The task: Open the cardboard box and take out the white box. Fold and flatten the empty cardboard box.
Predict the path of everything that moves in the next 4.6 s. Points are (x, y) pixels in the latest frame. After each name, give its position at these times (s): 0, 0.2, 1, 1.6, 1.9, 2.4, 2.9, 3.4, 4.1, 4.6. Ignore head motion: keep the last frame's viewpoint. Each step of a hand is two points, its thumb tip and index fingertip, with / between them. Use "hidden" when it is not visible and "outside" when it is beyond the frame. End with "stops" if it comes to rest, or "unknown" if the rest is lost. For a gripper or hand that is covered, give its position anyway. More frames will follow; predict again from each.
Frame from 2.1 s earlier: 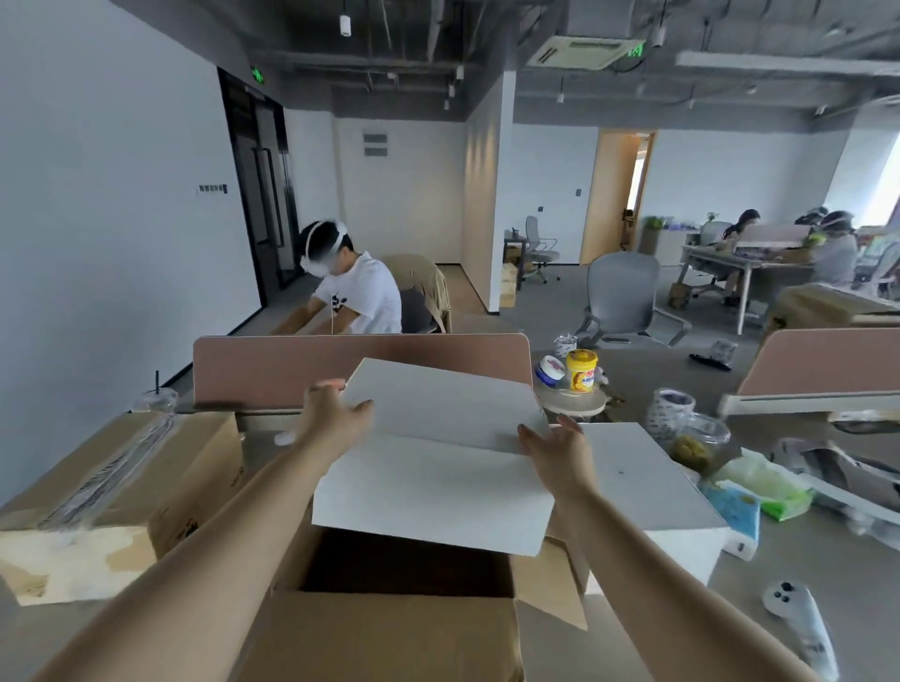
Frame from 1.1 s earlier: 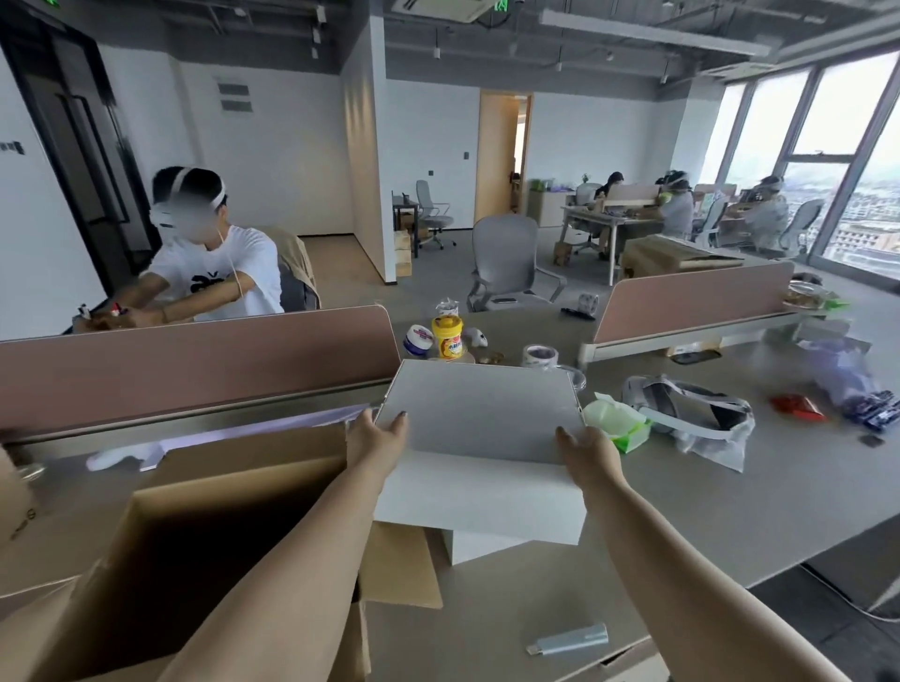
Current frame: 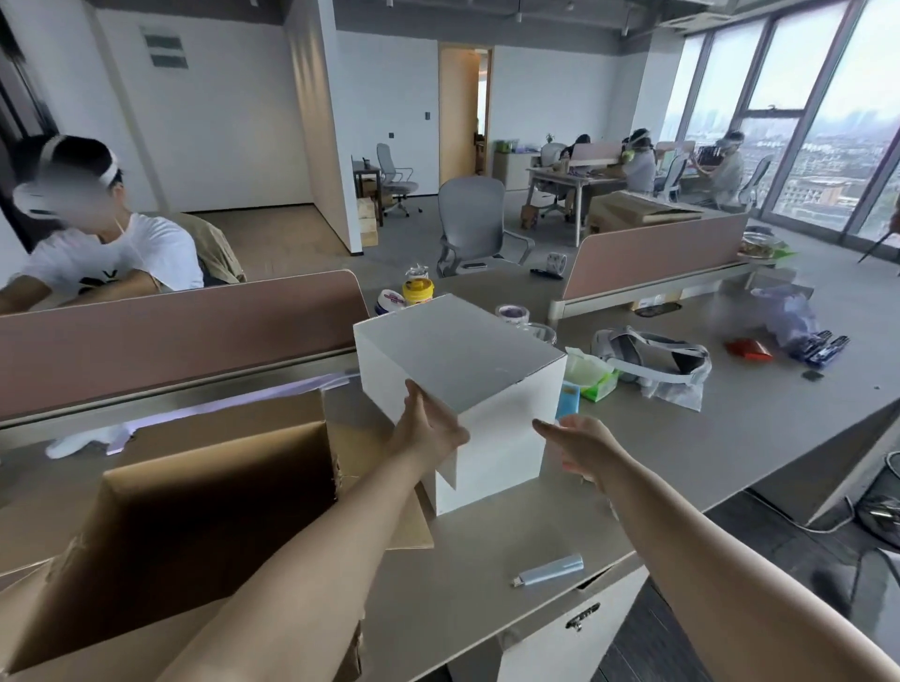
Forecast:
white box: (458, 377) (465, 370) (474, 363) stops
brown cardboard box: (190, 548) (190, 548) (190, 548) (190, 548) (190, 548) (190, 548) (207, 571) (139, 584) (154, 569) (134, 533)
left hand: (467, 428)/(408, 379) (450, 423)/(409, 396) (451, 453)/(429, 436) (434, 462)/(413, 428) (274, 523)/(252, 483) outside/(52, 641) outside/(37, 648) outside outside outside
right hand: (534, 424)/(557, 428) (533, 435)/(563, 422) (546, 430)/(548, 420) (508, 475)/(528, 483) (386, 514)/(403, 497) (311, 549)/(331, 520) (328, 569)/(351, 581) (275, 422)/(278, 460) (275, 478)/(274, 489) (243, 444)/(237, 421)

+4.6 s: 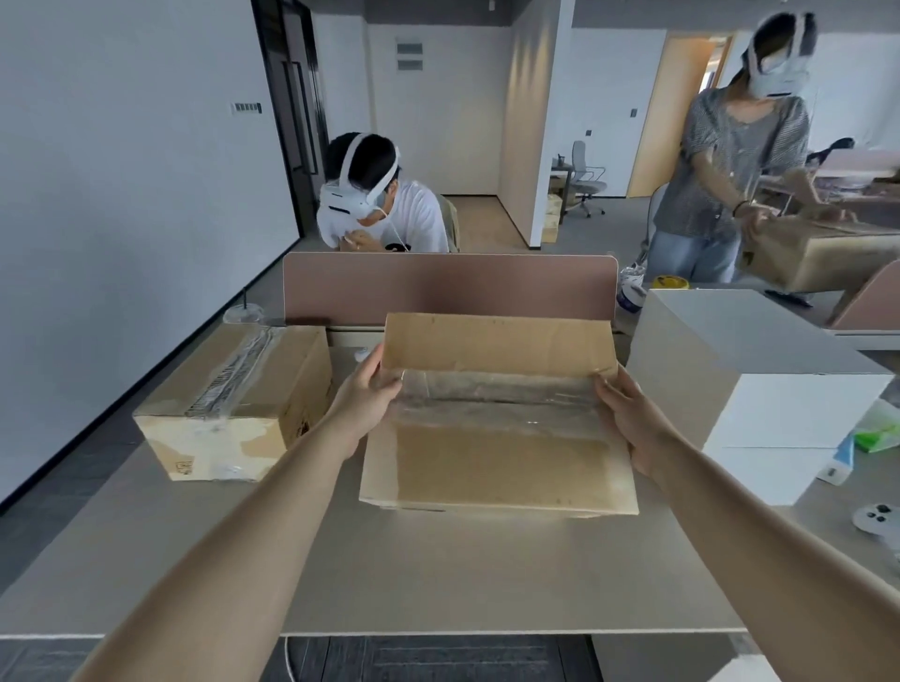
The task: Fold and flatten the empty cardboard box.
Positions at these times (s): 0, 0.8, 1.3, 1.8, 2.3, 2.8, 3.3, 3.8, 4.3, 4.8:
brown cardboard box: (499, 419) (480, 497) (466, 494) (481, 492) (491, 503) stops
silver utility knife: (822, 597) (822, 597) (822, 597) (788, 589) (667, 515) (606, 517) (594, 515) (589, 488) (580, 502) (589, 464)
left hand: (401, 374)/(385, 337) (398, 440)/(382, 415) (606, 474)/(575, 436) (614, 490)/(585, 442) (579, 509)/(547, 479) (557, 525)/(521, 504) (555, 530)/(550, 515) (549, 535)/(545, 511) stops
right hand: (592, 376)/(584, 358) (557, 441)/(570, 436) (723, 547)/(731, 531) (809, 595)/(789, 584) (665, 513)/(658, 515) (607, 508)/(588, 506) (596, 503)/(574, 502) (602, 481)/(577, 478) (586, 491)/(569, 492) (608, 456)/(576, 450)

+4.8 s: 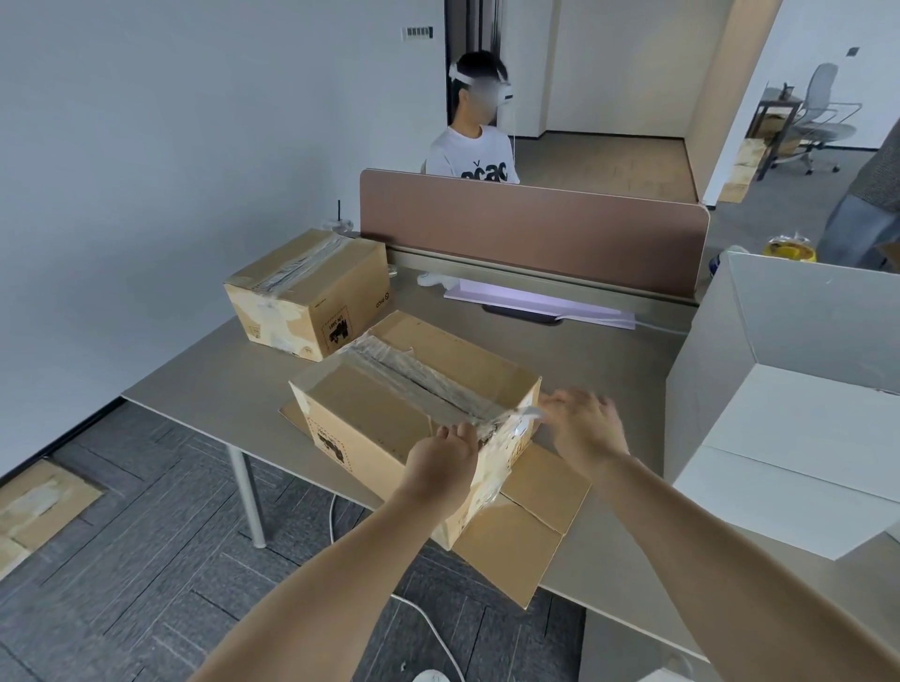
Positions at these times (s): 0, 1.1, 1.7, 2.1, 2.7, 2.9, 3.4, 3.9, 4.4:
brown cardboard box: (418, 416) (409, 401) (452, 384) (498, 413) (484, 408) (471, 395) (458, 387) (454, 383) (455, 378)
silver utility knife: (532, 412) (535, 392) (548, 412) (580, 432) (574, 440) (572, 414) (507, 435) (479, 432) (495, 434)
left hand: (447, 450)/(458, 430) (355, 412)/(366, 354) (445, 437)/(435, 401) (511, 512)/(515, 451) (442, 417)/(457, 379) (433, 412)/(423, 377) (428, 398)/(417, 384) (398, 385)/(423, 375) (397, 386)/(430, 383)
right hand: (561, 413)/(533, 398) (511, 387)/(514, 395) (527, 407)/(531, 413) (579, 437)/(572, 442) (557, 434)/(559, 433) (549, 407)/(551, 406) (469, 419)/(474, 419) (446, 427)/(456, 423) (462, 425)/(475, 425)

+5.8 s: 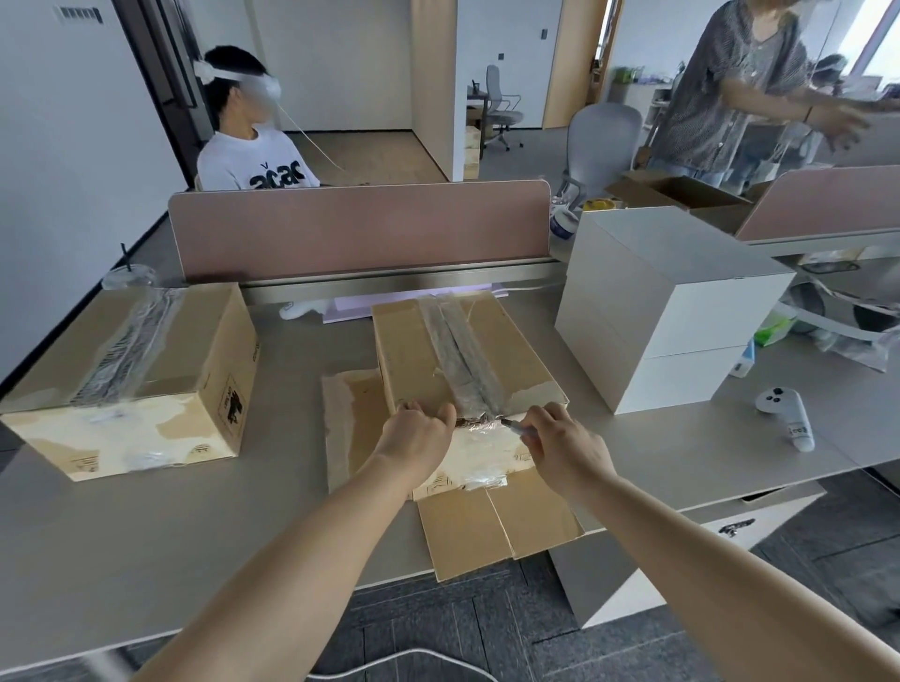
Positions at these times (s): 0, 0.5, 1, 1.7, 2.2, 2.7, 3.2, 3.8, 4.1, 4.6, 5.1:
brown cardboard box: (467, 391) (464, 393) (432, 405) (419, 400) (404, 436) (408, 444) (414, 443) (407, 451) (396, 448) (382, 453) (382, 452)
silver utility knife: (515, 426) (534, 422) (521, 414) (523, 375) (489, 399) (353, 425) (301, 442) (374, 424) (415, 410) (476, 388) (504, 375)
left hand: (406, 429)/(434, 401) (403, 428)/(432, 402) (340, 424)/(366, 408) (506, 432)/(433, 395) (381, 512)/(370, 448) (381, 517)/(327, 459) (375, 515)/(325, 470) (433, 491)/(359, 444) (471, 467)/(370, 445) (498, 447)/(397, 445) (505, 447)/(401, 461)
right hand: (525, 427)/(527, 424) (544, 420)/(547, 419) (525, 410)/(528, 414) (528, 376)/(535, 380) (493, 398)/(498, 415) (356, 427)/(360, 431) (337, 424)/(320, 433) (405, 401)/(383, 408) (442, 392)/(420, 397) (498, 376)/(477, 376) (527, 359)/(510, 366)

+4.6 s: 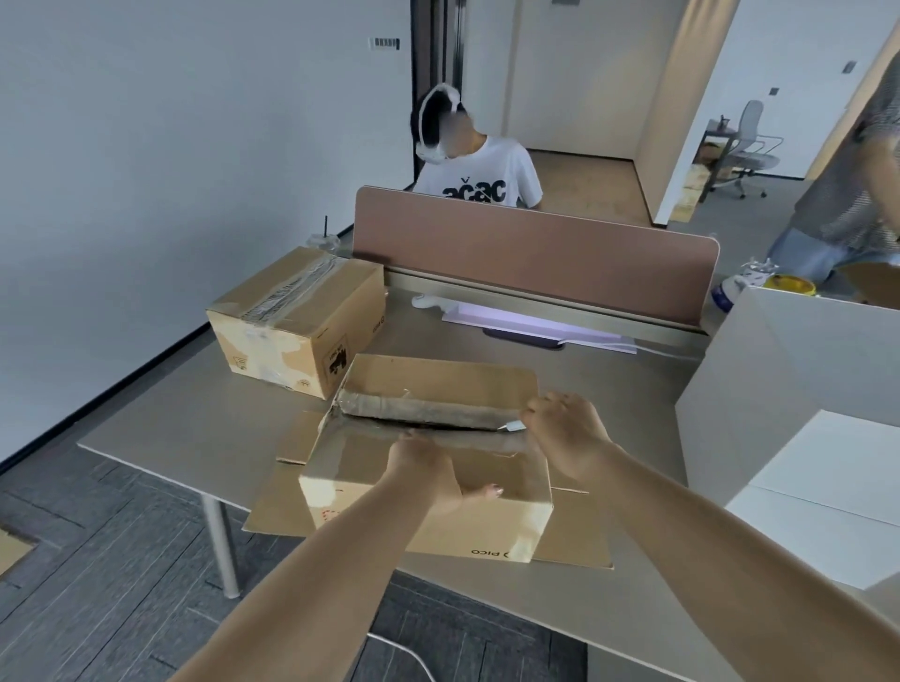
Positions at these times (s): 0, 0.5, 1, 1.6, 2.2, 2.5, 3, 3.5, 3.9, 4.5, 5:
brown cardboard box: (429, 450) (430, 449) (442, 450) (406, 445) (406, 445) (406, 445) (430, 450) (449, 455) (461, 461) (525, 470) (556, 453)
silver utility knife: (515, 426) (550, 427) (572, 430) (822, 667) (811, 680) outside stops
left hand: (501, 491)/(422, 445) (509, 494)/(421, 461) (482, 476)/(425, 466) (667, 598)/(667, 572) (705, 653)/(691, 610) (680, 588)/(669, 547) (444, 499)/(431, 430) (390, 485)/(412, 431) (385, 491)/(416, 433) (453, 488)/(467, 438) (603, 557)/(566, 466)
right hand: (544, 425)/(525, 417) (581, 420)/(564, 421) (619, 444)/(602, 422) (836, 665)/(834, 666) (816, 678)/(799, 666) (784, 609)/(774, 580) (525, 461)/(521, 431) (490, 429)/(486, 399) (522, 398)/(508, 395) (649, 404)/(636, 389) (664, 483)/(666, 443)

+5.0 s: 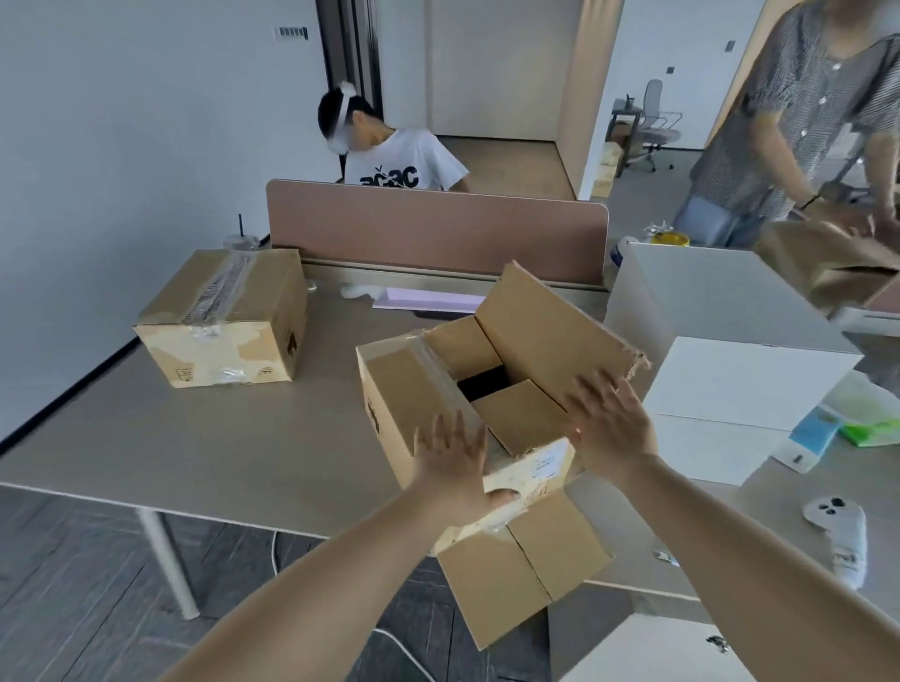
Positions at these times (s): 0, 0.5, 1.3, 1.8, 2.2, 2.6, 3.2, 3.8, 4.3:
brown cardboard box: (485, 415) (456, 415) (456, 406) (457, 404) (449, 402) (453, 398) (453, 397) (433, 411) (440, 418)
left hand: (513, 488)/(480, 417) (417, 443)/(402, 407) (357, 413)/(398, 378) (347, 406)/(359, 349) (334, 383)/(349, 337) (347, 422)/(356, 377) (377, 441)/(387, 393) (439, 521)/(451, 445) (400, 449)/(402, 400)
right hand: (563, 418)/(566, 386) (509, 452)/(535, 404) (495, 456)/(513, 406) (488, 453)/(510, 410) (467, 444)/(513, 421) (475, 412)/(524, 387) (464, 417)/(503, 399) (469, 436)/(526, 409) (503, 409)/(515, 403)

